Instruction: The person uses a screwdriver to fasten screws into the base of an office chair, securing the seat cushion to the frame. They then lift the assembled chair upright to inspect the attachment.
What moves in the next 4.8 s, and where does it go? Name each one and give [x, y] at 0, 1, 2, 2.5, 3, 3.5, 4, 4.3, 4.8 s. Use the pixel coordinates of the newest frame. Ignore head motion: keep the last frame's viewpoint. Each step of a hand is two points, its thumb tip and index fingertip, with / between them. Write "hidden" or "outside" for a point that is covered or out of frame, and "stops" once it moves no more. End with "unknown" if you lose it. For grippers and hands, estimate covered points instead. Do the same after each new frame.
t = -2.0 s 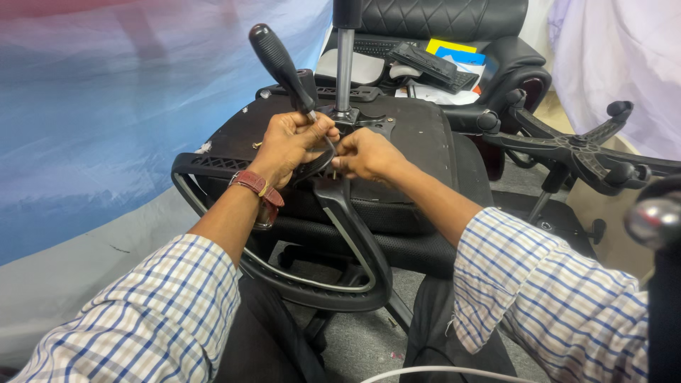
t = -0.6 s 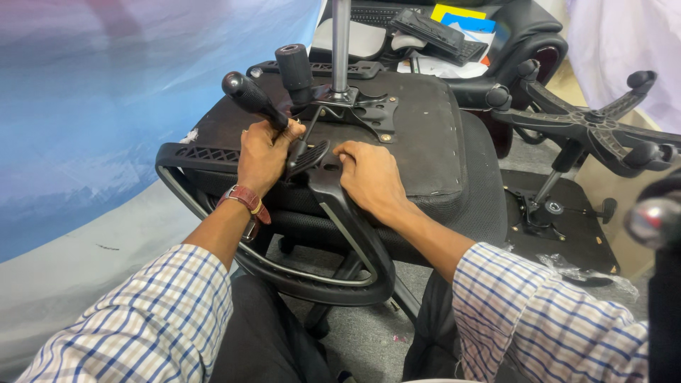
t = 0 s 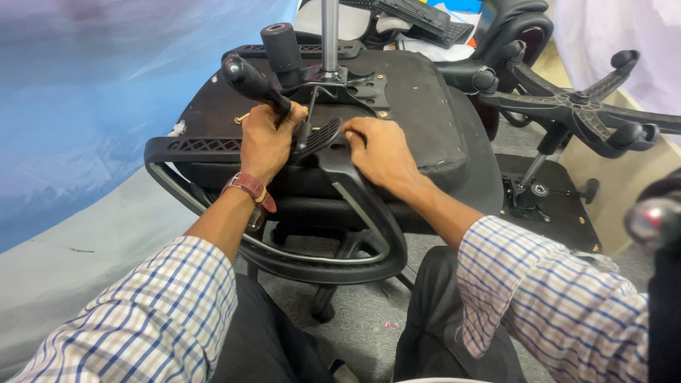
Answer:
black-handled screwdriver: [261, 89] [264, 56] [315, 134] [300, 158] [298, 164] [322, 172] [374, 166] [343, 106] [297, 155]
black office chair with loop armrests: [328, 115] [328, 114] [330, 106] [328, 108] [325, 107] [330, 114] [342, 108] [339, 114] [331, 114]
left hand: [305, 110]/[303, 115] [284, 89]/[290, 103] [303, 174]/[295, 142] [297, 162]/[284, 152] [286, 153]/[272, 150] [304, 159]/[289, 160] [336, 156]/[334, 163] [340, 130]/[330, 134] [294, 146]/[295, 139]
right hand: [349, 134]/[343, 127] [328, 176]/[348, 130] [332, 164]/[352, 143] [335, 165]/[355, 140] [337, 166]/[354, 137] [352, 169]/[367, 139] [388, 162]/[403, 134] [406, 156]/[428, 129] [347, 139]/[383, 127]

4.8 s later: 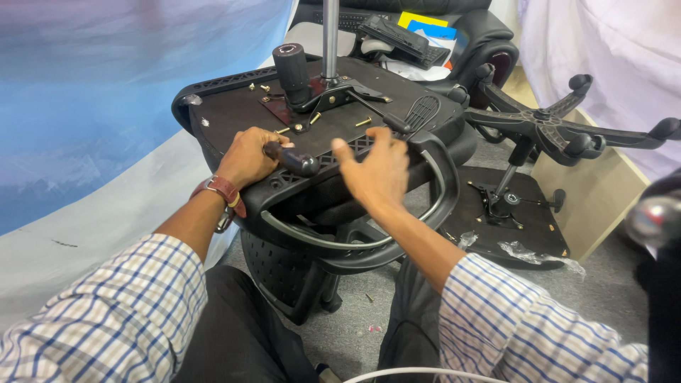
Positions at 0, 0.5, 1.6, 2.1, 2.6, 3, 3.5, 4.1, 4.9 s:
black-handled screwdriver: [289, 159] [337, 157] [357, 160] [392, 171] [380, 177] [403, 174] [388, 170] [345, 178] [339, 180]
black office chair with loop armrests: [325, 119] [335, 121] [341, 132] [350, 130] [347, 134] stops
brass screw: [363, 122] [363, 122] [363, 122] [363, 122] [391, 131] [403, 135] [413, 138] [364, 154] [364, 154]
brass screw: [315, 118] [315, 118] [315, 118] [315, 118] [315, 118] [384, 121] [405, 135] [359, 151] [359, 151]
left hand: [287, 150]/[288, 143] [308, 159]/[311, 149] [313, 166]/[311, 148] [347, 166]/[347, 158] [349, 157]/[346, 156] [365, 157]/[363, 157] [352, 151]/[351, 147] [322, 157]/[304, 162] [305, 162]/[311, 150]
right hand: [339, 145]/[376, 133] [356, 168]/[387, 128] [393, 161]/[399, 138] [425, 129]/[427, 109] [411, 111]/[402, 100] [387, 124]/[381, 117] [408, 132]/[409, 129] [371, 136]/[367, 127] [355, 158]/[363, 139]

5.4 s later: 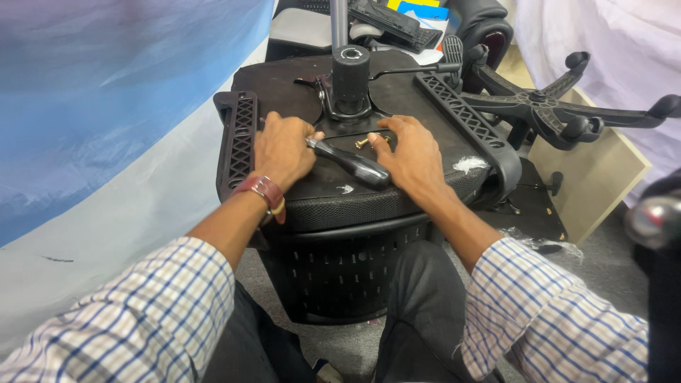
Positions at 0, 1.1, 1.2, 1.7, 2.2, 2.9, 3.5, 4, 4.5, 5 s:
black-handled screwdriver: [349, 162] [326, 181] [334, 181] [368, 183] [359, 159] [292, 139] [317, 137] [330, 122] [334, 95] [330, 76]
black office chair with loop armrests: [346, 130] [362, 135] [362, 133] [345, 126] [310, 123] [302, 128] [298, 120] [301, 118] [303, 125] [309, 131]
left hand: [320, 138]/[314, 138] [316, 153]/[306, 156] [318, 154]/[314, 155] [331, 164]/[332, 157] [315, 155]/[317, 142] [264, 125]/[260, 128] [284, 131]/[281, 136] [305, 142]/[295, 147] [300, 135]/[297, 139] [317, 148]/[309, 140]
right hand: [371, 140]/[381, 123] [355, 162]/[381, 131] [362, 163]/[385, 129] [380, 158]/[392, 120] [361, 139]/[366, 105] [312, 170]/[329, 174] [346, 161]/[357, 163] [376, 137]/[380, 132] [364, 143]/[351, 123] [386, 137]/[372, 124]

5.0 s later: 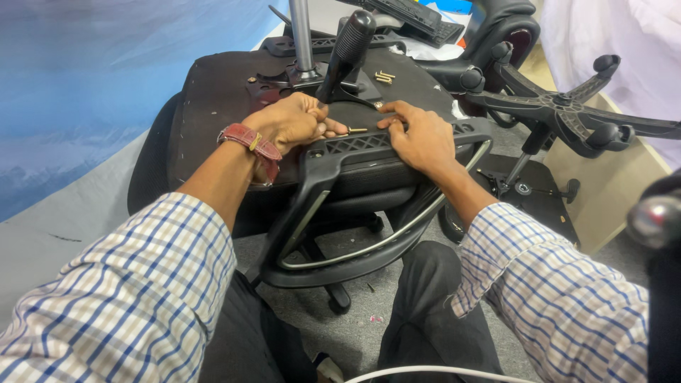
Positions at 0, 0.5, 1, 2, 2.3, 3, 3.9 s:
black-handled screwdriver: [343, 59] [362, 38] [344, 28] [341, 28] [339, 30] [343, 28] [339, 17]
left hand: [326, 132]/[319, 122] [342, 107]/[345, 104] [342, 107]/[346, 91] [346, 122]/[351, 124] [344, 121]/[350, 125] [345, 123]/[351, 120] [349, 127]/[350, 124]
right hand: [396, 122]/[382, 110] [376, 83]/[374, 58] [327, 59]/[329, 23] [329, 61]/[332, 8] [320, 66]/[344, 8] [315, 53]/[327, 19] [304, 3]/[331, 9]

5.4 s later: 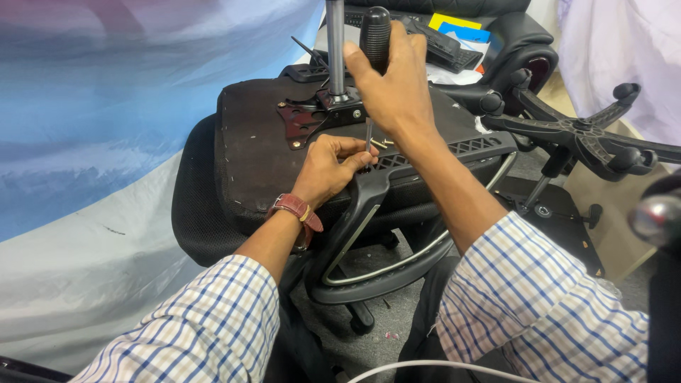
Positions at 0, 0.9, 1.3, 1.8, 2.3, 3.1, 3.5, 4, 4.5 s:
black-handled screwdriver: [373, 59] [380, 68] [381, 66] [366, 64] [366, 66] [370, 66] [365, 66] [388, 72] [357, 65]
left hand: [370, 154]/[375, 150] [379, 166]/[366, 160] [377, 154]/[382, 145] [374, 154]/[373, 146] [377, 158]/[373, 148] [376, 156]/[371, 147] [375, 159]/[377, 151] [378, 164]/[366, 160] [372, 153]/[380, 146]
right hand: [345, 50]/[374, 42] [342, 91]/[393, 40] [358, 82]/[382, 54] [346, 94]/[370, 58] [342, 103]/[371, 66] [351, 99]/[377, 65] [354, 100]/[363, 65] [339, 101]/[388, 63] [340, 95]/[344, 76]

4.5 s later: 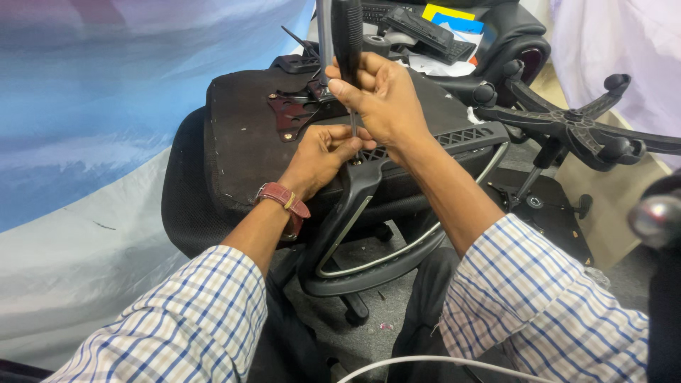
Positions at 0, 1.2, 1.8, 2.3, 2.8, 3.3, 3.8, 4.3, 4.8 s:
black-handled screwdriver: [348, 51] [361, 54] [383, 59] [356, 45] [357, 44] [362, 45] [360, 39] [368, 39] [358, 42]
left hand: [364, 141]/[373, 135] [367, 148]/[355, 147] [365, 152]/[358, 145] [362, 144]/[365, 136] [368, 146]/[368, 137] [359, 138]/[363, 131] [367, 133]/[375, 122] [367, 141]/[361, 133] [370, 145]/[358, 137]
right hand: [331, 81]/[335, 62] [344, 93]/[362, 59] [338, 94]/[358, 81] [335, 88]/[352, 73] [343, 76]/[365, 65] [332, 69]/[369, 34] [349, 66]/[361, 19] [351, 58]/[383, 18] [328, 57]/[360, 42]

